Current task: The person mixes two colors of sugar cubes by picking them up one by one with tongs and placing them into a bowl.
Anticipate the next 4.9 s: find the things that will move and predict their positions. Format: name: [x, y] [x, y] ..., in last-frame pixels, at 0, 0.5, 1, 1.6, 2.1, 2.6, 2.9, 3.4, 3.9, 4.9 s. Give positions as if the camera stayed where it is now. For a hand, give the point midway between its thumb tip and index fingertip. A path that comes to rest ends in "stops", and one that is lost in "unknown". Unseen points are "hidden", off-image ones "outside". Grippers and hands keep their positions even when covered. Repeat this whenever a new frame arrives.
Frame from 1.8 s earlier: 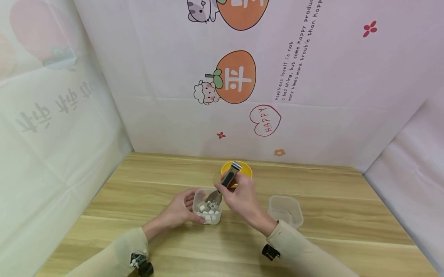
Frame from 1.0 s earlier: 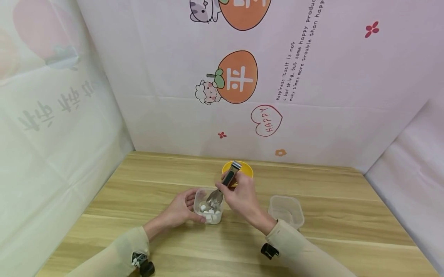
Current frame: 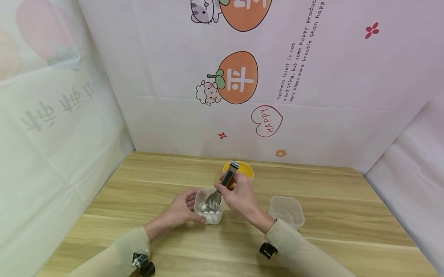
metal tongs with dark grip: [223, 185] [225, 185] [230, 179] [237, 175] [244, 170] [257, 161] [263, 159] [264, 159] [265, 159] [236, 174]
white sugar cube: hidden hidden [209, 204] [209, 199] [214, 194] [226, 183] [233, 181] [236, 179] [236, 180] hidden
right hand: [222, 184] [224, 183] [231, 176] [240, 169] [247, 163] [262, 155] [268, 152] [270, 152] [270, 153] [238, 169]

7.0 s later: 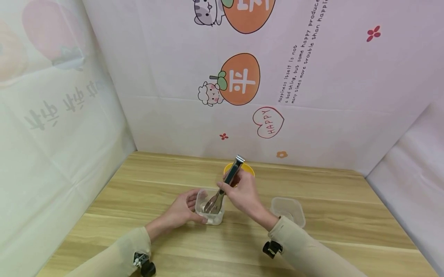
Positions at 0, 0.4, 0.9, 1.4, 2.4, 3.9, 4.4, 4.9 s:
metal tongs with dark grip: [225, 185] [230, 181] [239, 173] [252, 163] [260, 159] [237, 176] [230, 184] [228, 187]
white sugar cube: hidden [208, 207] [213, 199] [225, 187] [235, 179] hidden hidden hidden
right hand: [225, 182] [232, 176] [242, 167] [255, 157] [265, 151] [239, 171] [231, 181] [229, 184]

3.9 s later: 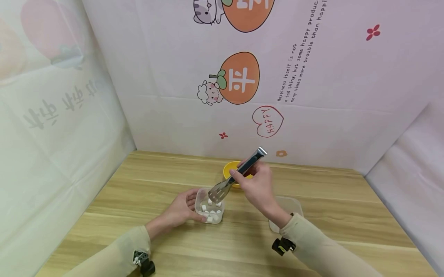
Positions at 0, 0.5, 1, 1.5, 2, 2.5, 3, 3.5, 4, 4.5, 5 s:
metal tongs with dark grip: [237, 175] [229, 183] [227, 186] [226, 186] [228, 183] [225, 185] [226, 185] [233, 177] [242, 167] [257, 159] [266, 154]
white sugar cube: [212, 212] hidden hidden hidden hidden hidden [211, 207] [211, 202] [214, 191] [228, 183] [238, 175]
right hand: [238, 170] [230, 180] [228, 183] [227, 183] [227, 181] [226, 181] [226, 181] [235, 172] [245, 162] [259, 153] [269, 149]

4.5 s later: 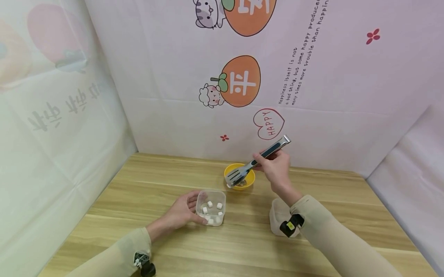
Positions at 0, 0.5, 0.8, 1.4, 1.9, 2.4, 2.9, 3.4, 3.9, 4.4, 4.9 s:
metal tongs with dark grip: [258, 161] [267, 157] [269, 157] [271, 157] [262, 160] [242, 171] [230, 180] [224, 184] stops
white sugar cube: [229, 185] [239, 177] [243, 177] hidden hidden hidden hidden hidden hidden hidden hidden
right hand: [260, 155] [270, 151] [273, 151] [275, 152] [266, 154] [244, 167] [230, 176] [223, 180] stops

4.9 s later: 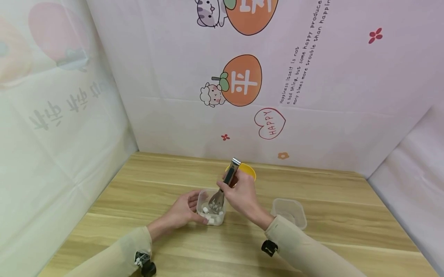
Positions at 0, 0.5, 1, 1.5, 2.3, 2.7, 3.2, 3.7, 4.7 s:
metal tongs with dark grip: [225, 185] [226, 185] [233, 176] [246, 166] [265, 156] [268, 155] [269, 156] [263, 157] [228, 183]
white sugar cube: [213, 206] [213, 206] [212, 200] [219, 190] [239, 176] [241, 174] [237, 175] stops
right hand: [225, 182] [226, 182] [234, 172] [249, 159] [269, 150] [271, 149] [273, 150] [266, 152] [229, 179]

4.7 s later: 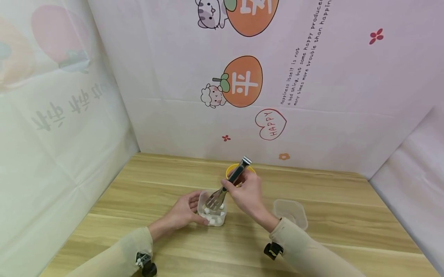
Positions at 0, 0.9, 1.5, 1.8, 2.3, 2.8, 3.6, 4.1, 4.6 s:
metal tongs with dark grip: [229, 184] [228, 184] [226, 188] [229, 186] [237, 177] [251, 166] [268, 160] [271, 160] [264, 163]
white sugar cube: [207, 211] [210, 208] [210, 210] [210, 210] [212, 203] [222, 190] [243, 183] [244, 184] hidden
right hand: [230, 180] [228, 180] [226, 183] [230, 181] [240, 172] [254, 160] [272, 154] [275, 154] [266, 158]

